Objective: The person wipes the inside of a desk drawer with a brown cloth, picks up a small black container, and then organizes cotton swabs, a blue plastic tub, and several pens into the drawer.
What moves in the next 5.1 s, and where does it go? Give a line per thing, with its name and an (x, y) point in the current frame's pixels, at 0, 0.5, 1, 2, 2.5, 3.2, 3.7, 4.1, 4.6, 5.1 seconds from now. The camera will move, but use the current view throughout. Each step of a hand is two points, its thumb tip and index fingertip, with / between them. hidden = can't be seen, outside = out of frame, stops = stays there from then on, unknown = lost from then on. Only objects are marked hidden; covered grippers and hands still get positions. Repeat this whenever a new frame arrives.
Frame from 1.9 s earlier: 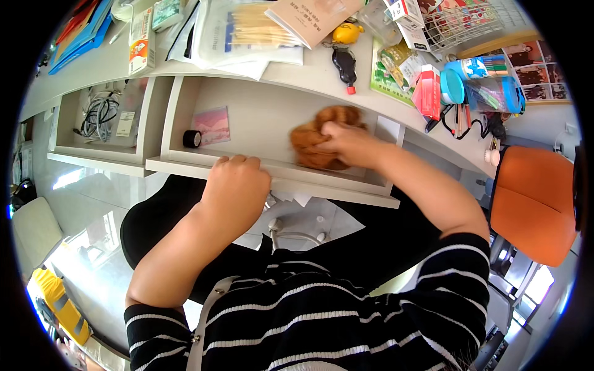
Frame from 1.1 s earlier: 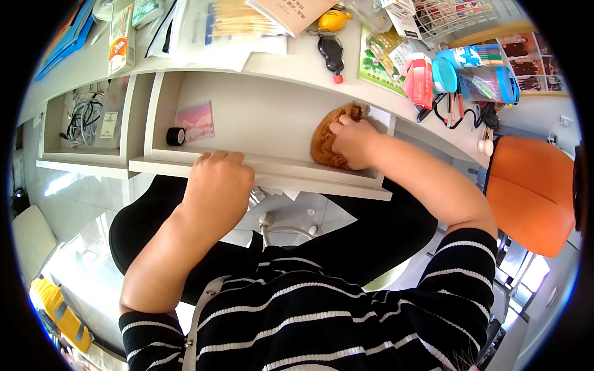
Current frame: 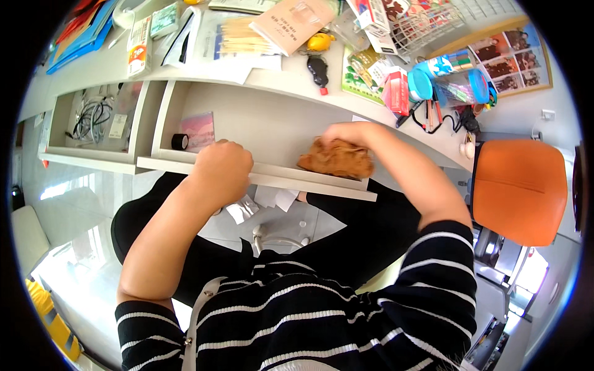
brown cloth: (336, 159) (428, 174) (314, 133) (312, 128) (310, 124) (317, 130) (307, 123) (318, 125) (326, 125) (327, 121)
right hand: (325, 148)/(327, 155) (429, 161)/(419, 155) (321, 145)/(312, 133) (323, 140)/(317, 133) (318, 130)/(315, 126) (323, 143)/(319, 141) (319, 132)/(313, 128) (329, 140)/(316, 116) (326, 142)/(318, 133) (324, 143)/(316, 135)

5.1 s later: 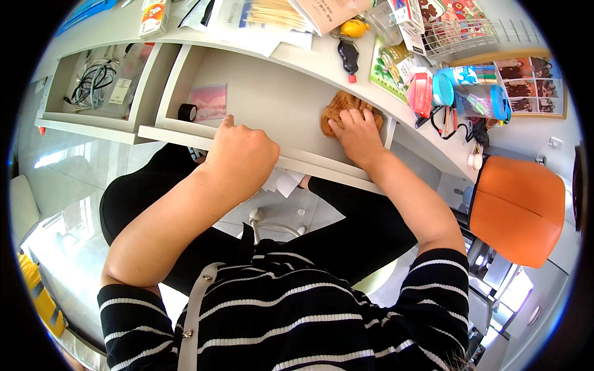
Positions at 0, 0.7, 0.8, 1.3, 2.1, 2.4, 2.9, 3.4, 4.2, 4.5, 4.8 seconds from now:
brown cloth: (345, 111) (334, 112) (341, 128) (346, 176) (338, 126) (307, 121) (296, 99) (296, 96) (296, 98) (288, 96) (279, 81)
left hand: (245, 161)/(249, 161) (245, 160)/(245, 159) (248, 166)/(245, 158) (331, 129)/(338, 119) (319, 138)/(361, 116) (309, 134)/(326, 122) (324, 130)/(323, 125) (318, 123)/(322, 121) (318, 123)/(318, 120) (309, 118)/(310, 116) (310, 112)/(309, 112)
right hand: (339, 133)/(332, 124) (345, 129)/(329, 119) (357, 138)/(340, 121) (382, 169)/(359, 137) (433, 117)/(407, 108) (394, 137)/(394, 149) (375, 143)/(377, 151) (377, 139)/(378, 147) (375, 136)/(379, 145) stops

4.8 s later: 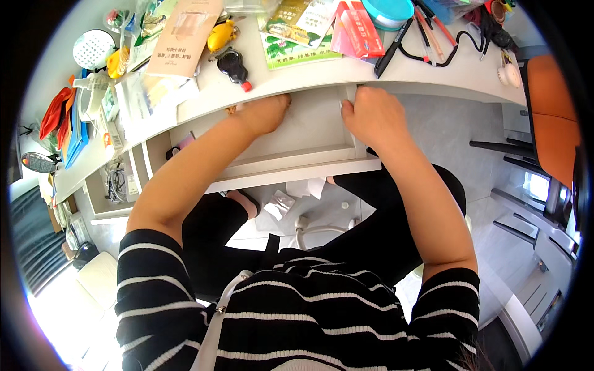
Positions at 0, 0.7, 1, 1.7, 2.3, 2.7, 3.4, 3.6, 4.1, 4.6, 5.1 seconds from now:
brown cloth: (234, 110) (269, 121) (272, 127) (253, 116) (254, 113) (256, 133) (256, 131) (229, 120) (194, 235) (293, 205) (167, 192)
left hand: (280, 119)/(283, 117) (282, 115)/(283, 113) (289, 117)/(290, 113) (291, 130)/(294, 129) (297, 131)/(299, 129) (257, 138)/(260, 134) (285, 152)/(290, 152) (261, 141)/(264, 140) (185, 222)/(173, 219) (241, 234)/(222, 212) (244, 231)/(235, 223)
right hand: (348, 105)/(363, 110) (348, 104)/(364, 110) (348, 102)/(363, 109) (348, 104)/(363, 110) (350, 105)/(363, 110) (353, 108)/(362, 113) (355, 120)/(362, 120) (355, 119)/(362, 119) (320, 153)/(330, 104) (260, 219)/(269, 99) (163, 194)/(157, 179)

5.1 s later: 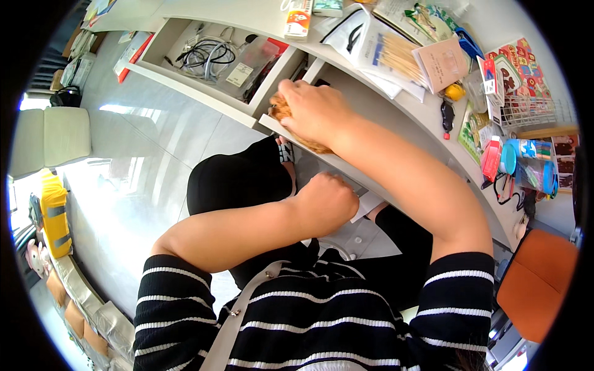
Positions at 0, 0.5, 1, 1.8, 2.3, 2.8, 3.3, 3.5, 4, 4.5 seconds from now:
brown cloth: (292, 121) (415, 196) (460, 230) (455, 215) hidden hidden hidden hidden hidden hidden
small black jar: (321, 83) (321, 83) (321, 83) (321, 83) (324, 85) (360, 122) (402, 162) (405, 172) (418, 162) (404, 172)
black jar lid with white label: (326, 85) (326, 85) (326, 85) (326, 85) (342, 104) (361, 128) (408, 162) (412, 173) (421, 160) (402, 171)
left hand: (339, 214)/(336, 202) (340, 212)/(328, 201) (350, 214)/(336, 202) (370, 233)/(367, 220) (312, 98)/(318, 92) (357, 116)/(362, 114) (392, 150)/(399, 156) (399, 161)/(401, 164) (405, 148)/(418, 164) (404, 166)/(403, 162)
right hand: (288, 118)/(293, 100) (423, 200)/(423, 189) (466, 234)/(467, 222) (458, 226)/(458, 217) (451, 227)/(454, 213) (469, 214)/(473, 202) (400, 178)/(416, 149) (399, 188)/(413, 159) (398, 190)/(426, 143) (384, 180)/(412, 157)

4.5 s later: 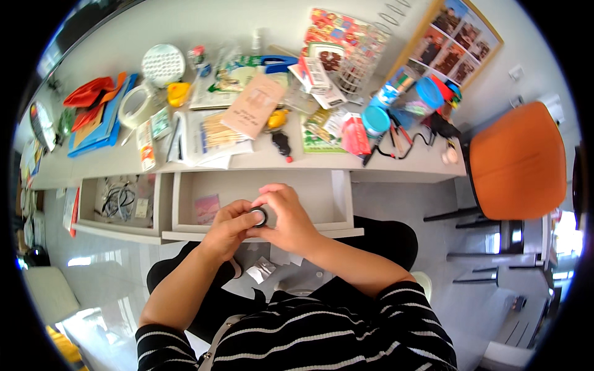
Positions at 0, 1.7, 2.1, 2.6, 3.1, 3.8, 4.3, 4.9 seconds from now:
small black jar: (258, 217) (293, 246) (300, 275) hidden hidden (294, 291) (292, 283) (300, 289)
black jar lid with white label: (260, 216) (299, 245) (306, 274) hidden hidden (302, 300) (301, 292) (307, 298)
left hand: (255, 213)/(261, 208) (274, 229)/(301, 240) (288, 253)/(303, 270) (291, 253)/(310, 259) (331, 290)/(326, 308) (288, 267)/(303, 284) (287, 264)/(306, 287) (285, 268)/(312, 284)
right hand: (251, 231)/(257, 202) (291, 262)/(293, 231) (299, 287)/(303, 265) (302, 261)/(315, 266) (317, 322)/(331, 318) (306, 303)/(297, 287) (312, 296)/(296, 276) (319, 300)/(303, 282)

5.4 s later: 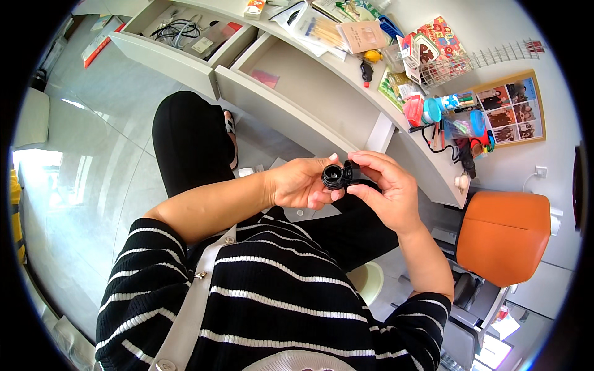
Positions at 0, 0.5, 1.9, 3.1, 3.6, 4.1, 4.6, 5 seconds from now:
black jar lid with white label: (350, 173) (356, 169) (335, 177) (338, 178) (342, 168) (343, 172) stops
left hand: (334, 151)/(342, 182) (327, 139)/(340, 175) (327, 156)/(340, 167) (327, 156)/(336, 167) (324, 148)/(336, 157) (326, 155)/(341, 161) (324, 167)/(338, 166) (325, 166)/(341, 167)
right hand: (353, 189)/(355, 158) (355, 184)/(361, 154) (335, 191)/(329, 160) (340, 192)/(332, 161) (344, 186)/(347, 155) (340, 188)/(346, 162) (342, 189)/(348, 164) (340, 194)/(348, 164)

